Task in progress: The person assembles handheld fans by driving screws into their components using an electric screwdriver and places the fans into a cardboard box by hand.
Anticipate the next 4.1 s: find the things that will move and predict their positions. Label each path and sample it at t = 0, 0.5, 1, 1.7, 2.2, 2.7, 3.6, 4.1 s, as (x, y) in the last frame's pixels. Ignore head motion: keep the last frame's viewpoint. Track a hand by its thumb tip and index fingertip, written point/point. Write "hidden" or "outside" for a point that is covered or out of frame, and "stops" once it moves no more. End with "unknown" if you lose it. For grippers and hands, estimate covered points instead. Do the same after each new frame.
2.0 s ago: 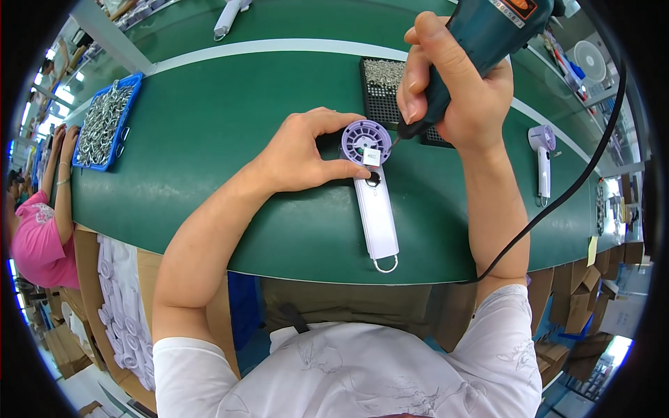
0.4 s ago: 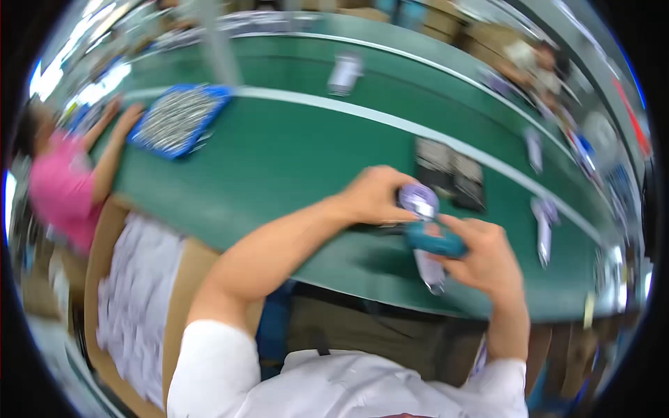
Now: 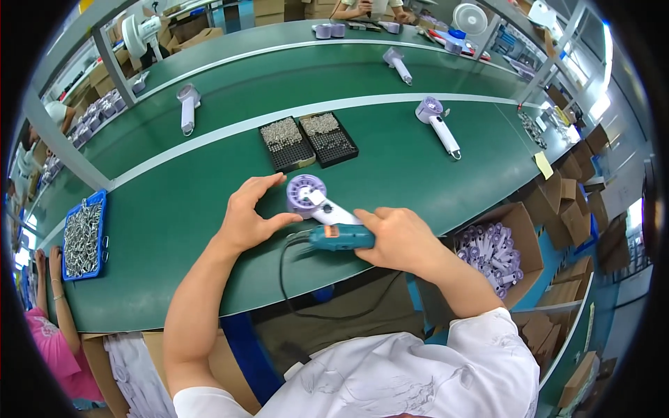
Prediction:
teal electric screwdriver: (341, 237) (422, 147) (426, 128) (428, 104) (413, 92) (418, 97) (312, 58) (302, 75)
white and purple handheld fan: (322, 207) (415, 128) (419, 132) (424, 115) stops
white and purple handheld fan: (188, 108) (188, 108) (188, 108) (188, 108) (188, 108) (182, 65) (222, 163) (236, 166)
left hand: (296, 215)/(283, 176) (286, 210)/(277, 179) (279, 208)/(272, 182) (275, 196)/(267, 179) (224, 99)/(212, 114) (230, 85)/(229, 92) (247, 176)/(250, 182) (253, 180)/(254, 183)
right hand: (364, 247)/(366, 219) (428, 159)/(432, 155) (421, 140)/(432, 143) (419, 115)/(431, 110) (394, 83)/(387, 93) (405, 90)/(397, 97) (291, 44)/(280, 57) (279, 67)/(274, 78)

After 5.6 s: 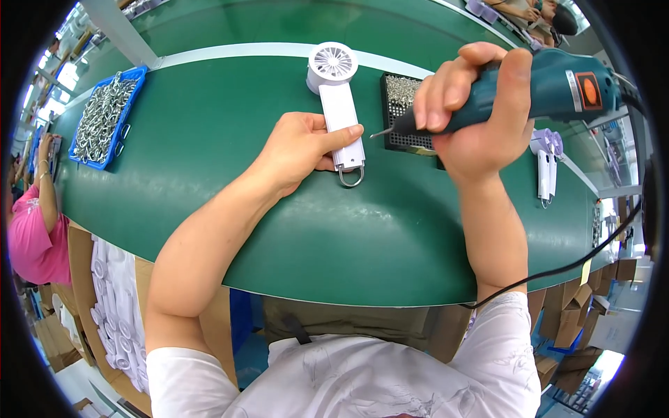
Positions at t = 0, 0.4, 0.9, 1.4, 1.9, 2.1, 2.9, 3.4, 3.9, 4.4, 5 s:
teal electric screwdriver: (507, 96) (494, 115) (480, 120) (474, 119) (538, 102) (489, 129) (417, 142) (412, 141) (414, 132) (404, 133) (392, 138)
white and purple handheld fan: (340, 108) (337, 109) (334, 108) (332, 107) (343, 98) (375, 137) (378, 215) (381, 219) (381, 221) (378, 221) (397, 221)
left hand: (359, 129)/(354, 140) (361, 130)/(357, 141) (360, 131)/(357, 141) (361, 132)/(358, 139) (352, 141)/(330, 125) (346, 159)/(335, 131) (355, 230)/(328, 213) (354, 196)/(376, 136) (367, 192)/(374, 138) (367, 195)/(373, 139) (366, 196)/(369, 145)
right hand: (525, 63)/(465, 46) (479, 98)/(412, 79) (431, 106)/(402, 108) (377, 118)/(383, 118) (519, 75)/(480, 66) (454, 113)/(443, 103) (395, 163)/(398, 165) (389, 162)/(391, 159) (384, 179)/(397, 139) (384, 169)/(398, 139) (383, 163)/(401, 137)

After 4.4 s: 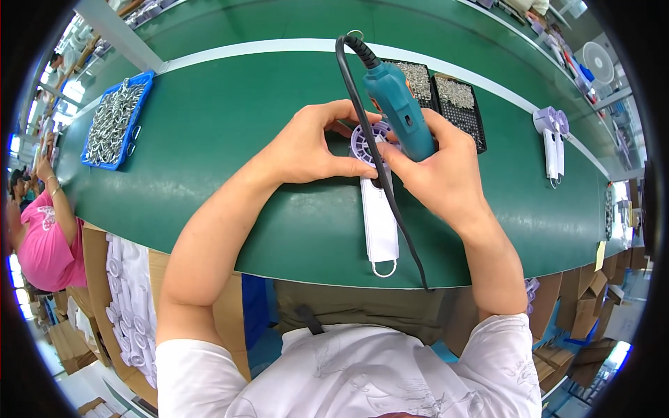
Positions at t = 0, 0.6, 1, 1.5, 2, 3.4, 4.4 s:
teal electric screwdriver: (402, 113) (391, 119) (483, 77) (490, 32) (470, 37) (497, 55) (418, 61)
left hand: (371, 175)/(374, 122) (370, 177)/(370, 128) (373, 176)/(388, 139) (372, 178)/(393, 135) (372, 178)/(393, 134) (373, 176)/(389, 132) (369, 171)/(371, 144)
right hand: (385, 148)/(398, 120) (384, 143)/(400, 117) (440, 96)/(446, 84) (452, 7)/(446, 18) (436, 10)/(433, 22) (459, 8)/(436, 16) (323, 94)/(341, 101)

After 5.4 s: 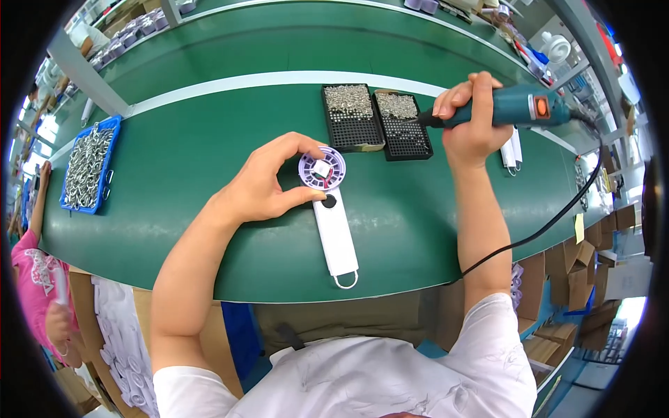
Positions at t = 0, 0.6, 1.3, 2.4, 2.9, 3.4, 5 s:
teal electric screwdriver: (493, 109) (480, 110) (457, 78) (432, 83) (384, 69) (372, 58) (415, 52)
left hand: (321, 195)/(319, 155) (321, 195)/(314, 170) (322, 194)/(314, 171) (329, 197)/(319, 170) stops
right hand: (477, 73)/(467, 75) (461, 81)/(452, 83) (422, 60)/(423, 72) (353, 67)/(359, 68) (310, 75)/(316, 82) (327, 56)/(322, 65) (376, 40)/(377, 51)

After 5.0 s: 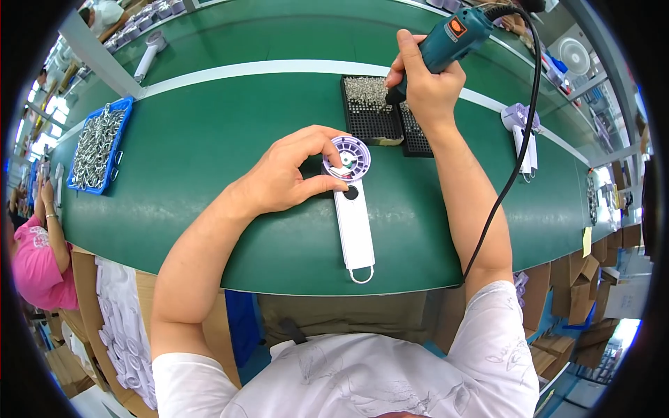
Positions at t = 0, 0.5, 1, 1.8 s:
teal electric screwdriver: (439, 50) (475, 55) (450, 60) (444, 61)
right hand: (401, 35)/(401, 46) (445, 23)/(431, 26) (401, 36)/(388, 43) (385, 48)/(382, 63)

